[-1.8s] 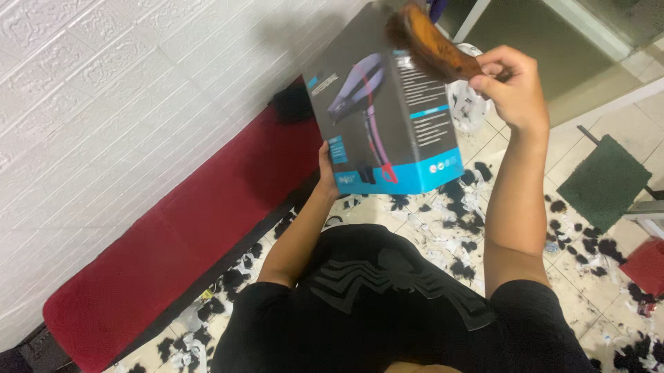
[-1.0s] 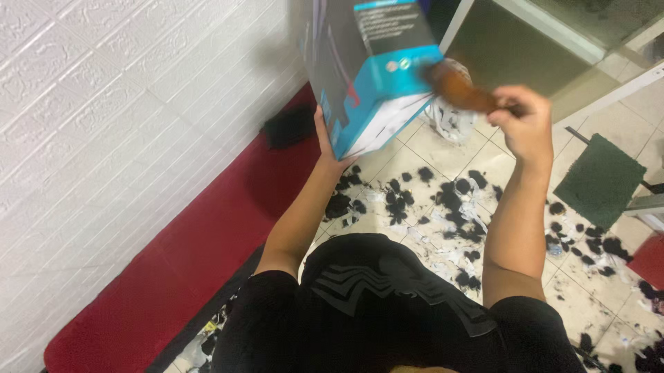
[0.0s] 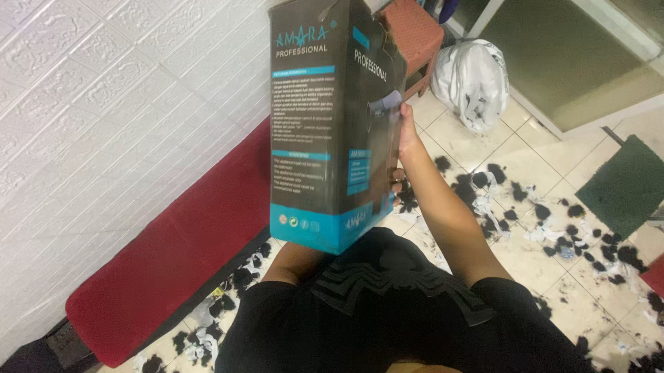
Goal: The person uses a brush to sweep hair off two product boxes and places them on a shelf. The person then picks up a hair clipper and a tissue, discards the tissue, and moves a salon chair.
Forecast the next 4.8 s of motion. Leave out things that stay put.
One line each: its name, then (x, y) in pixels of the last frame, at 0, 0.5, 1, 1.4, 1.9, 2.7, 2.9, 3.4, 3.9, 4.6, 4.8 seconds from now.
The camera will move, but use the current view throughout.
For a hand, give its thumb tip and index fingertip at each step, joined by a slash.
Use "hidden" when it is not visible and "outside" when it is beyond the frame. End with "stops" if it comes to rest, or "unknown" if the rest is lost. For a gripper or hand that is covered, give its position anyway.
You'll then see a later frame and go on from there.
grey and blue hair dryer box: (334, 126) (348, 149) (369, 146) (377, 133) (387, 131) (388, 116) (391, 115) (390, 131) (387, 145) (480, 250) (514, 302)
wooden hand brush: (429, 53) (429, 57) (440, 66) (457, 88) (432, 96) (426, 68) (395, 127) (423, 65) (424, 135) (547, 249) (576, 318)
left hand: (348, 149)/(383, 152) (299, 158)/(314, 150) (326, 164)/(321, 148) (326, 156)/(334, 148) (335, 147)/(338, 136) (348, 171)/(312, 129) (350, 174)/(320, 132) (351, 178)/(324, 132) (348, 178)/(328, 131) (430, 257)/(434, 208) (470, 302)/(484, 256)
right hand: (407, 104)/(376, 107) (406, 128)/(406, 99) (428, 115)/(428, 102) (470, 135)/(473, 133) (465, 124)/(486, 116) (457, 107)/(476, 99) (444, 135)/(457, 120) (455, 99)/(472, 88) (470, 139)/(475, 136) (564, 289)/(565, 288) (591, 362)/(589, 355)

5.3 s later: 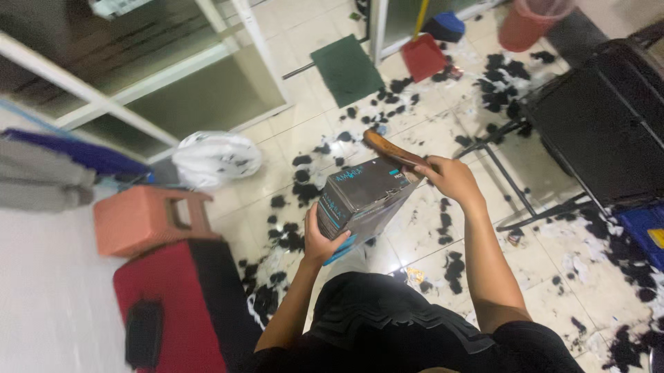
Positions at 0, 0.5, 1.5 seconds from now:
grey and blue hair dryer box: (365, 202) (401, 104) outside
wooden hand brush: (395, 151) (427, 79) outside
left hand: (347, 234)/(317, 204) (378, 123)/(361, 89) outside
right hand: (416, 174)/(421, 176) (454, 89)/(455, 98) outside

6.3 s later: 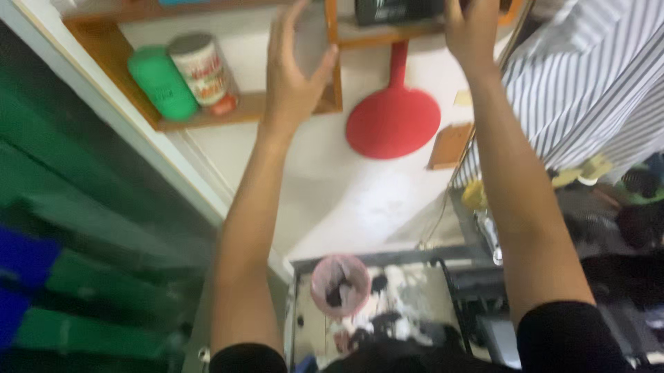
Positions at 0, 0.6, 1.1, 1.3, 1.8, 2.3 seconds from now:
wooden hand brush: hidden outside outside (371, 27) (235, 101) (254, 95)
left hand: (332, 49)/(302, 2) (378, 27)/outside (329, 47)/(303, 6) (301, 61)/(275, 25) (180, 118)/(161, 103) (171, 124)/(152, 115)
right hand: outside outside outside outside (268, 103)/(271, 86) (248, 105)/(253, 92)

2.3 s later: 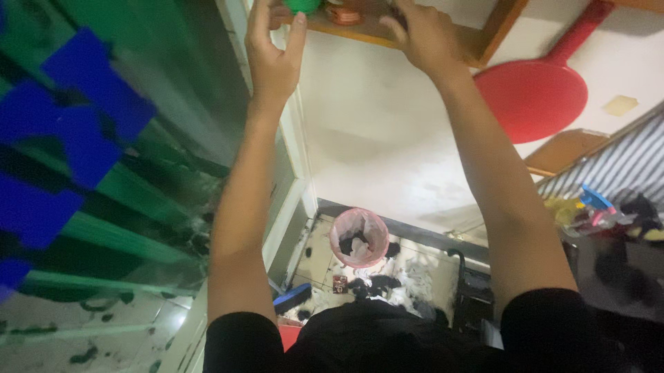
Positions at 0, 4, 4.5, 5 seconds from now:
left hand: (302, 14)/outside outside outside outside
right hand: (381, 21)/(392, 5) outside outside outside

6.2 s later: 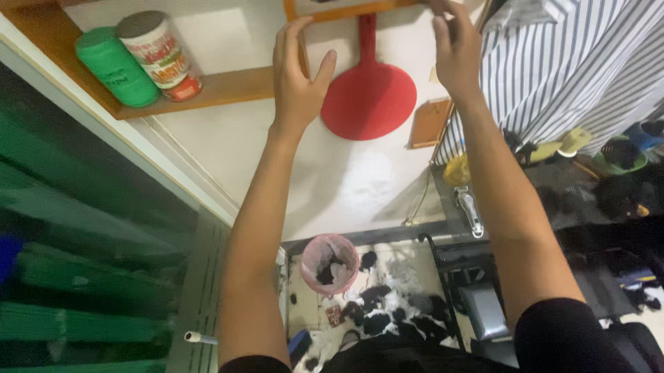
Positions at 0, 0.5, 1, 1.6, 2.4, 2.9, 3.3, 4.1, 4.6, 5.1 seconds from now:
wooden hand brush: (440, 7) (402, 10) (266, 78) (242, 120) (505, 324) outside outside outside hidden hidden
left hand: (330, 53)/(310, 19) (314, 69)/(288, 38) (218, 132)/(188, 110) (197, 175)/(168, 155) (412, 313)/(416, 289) outside outside outside unknown
right hand: (443, 17)/(445, 5) (415, 23)/(413, 10) (301, 97)/(302, 83) (265, 145)/(264, 142) (504, 367)/(486, 366) outside outside outside unknown

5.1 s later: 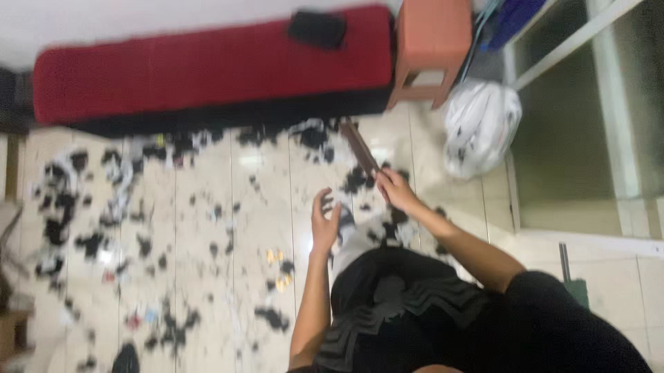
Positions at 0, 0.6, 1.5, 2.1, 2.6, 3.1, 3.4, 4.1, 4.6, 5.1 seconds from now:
wooden hand brush: (360, 149) (426, 62) (458, 21) (462, 23) (461, 26) (480, 30) (490, 40) outside (243, 49) (234, 39)
left hand: (339, 206)/(329, 190) (379, 79)/(373, 63) (418, 10)/(411, 1) (414, 3)/outside (408, 1)/outside (404, 2)/outside (403, 6)/outside (313, 5)/(337, 5) (213, 56)/(233, 46) (216, 48)/(219, 52)
right hand: (380, 175)/(375, 181) (428, 88)/(426, 91) (447, 36)/(454, 36) (448, 33)/(453, 35) (434, 41)/(439, 41) (458, 46)/(461, 51) (478, 48)/(473, 56) (367, 3)/(367, 8) (268, 45)/(271, 44) (257, 57)/(258, 64)

